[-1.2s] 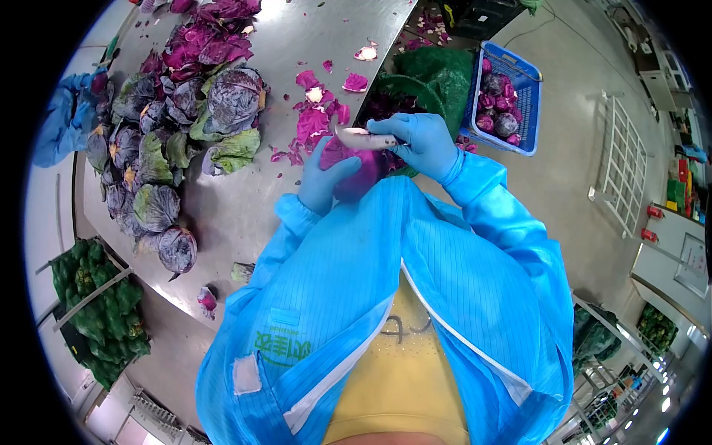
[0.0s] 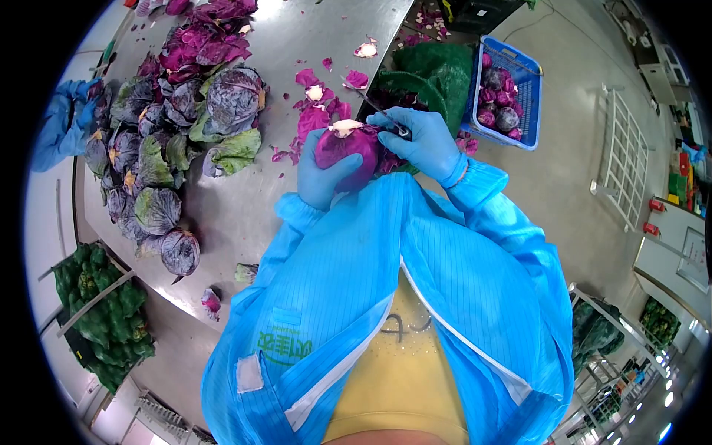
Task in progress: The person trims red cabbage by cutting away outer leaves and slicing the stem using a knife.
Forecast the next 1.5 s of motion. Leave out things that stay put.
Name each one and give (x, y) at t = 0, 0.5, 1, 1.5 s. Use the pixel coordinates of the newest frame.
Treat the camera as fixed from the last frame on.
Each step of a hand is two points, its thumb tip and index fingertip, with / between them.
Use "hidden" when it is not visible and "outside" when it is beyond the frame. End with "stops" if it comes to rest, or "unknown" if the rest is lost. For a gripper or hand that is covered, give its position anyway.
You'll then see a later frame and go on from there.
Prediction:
peeled red cabbage head: (347, 154) (347, 154) (333, 144) (334, 146)
small kitchen knife: (387, 118) (376, 119) (359, 136) (384, 104)
left hand: (357, 158)/(339, 130) (362, 160)/(336, 133) (349, 146)/(320, 123) (336, 142)/(328, 121)
right hand: (381, 139)/(375, 119) (383, 135)/(385, 126) (377, 144)/(383, 137) (363, 130)/(366, 111)

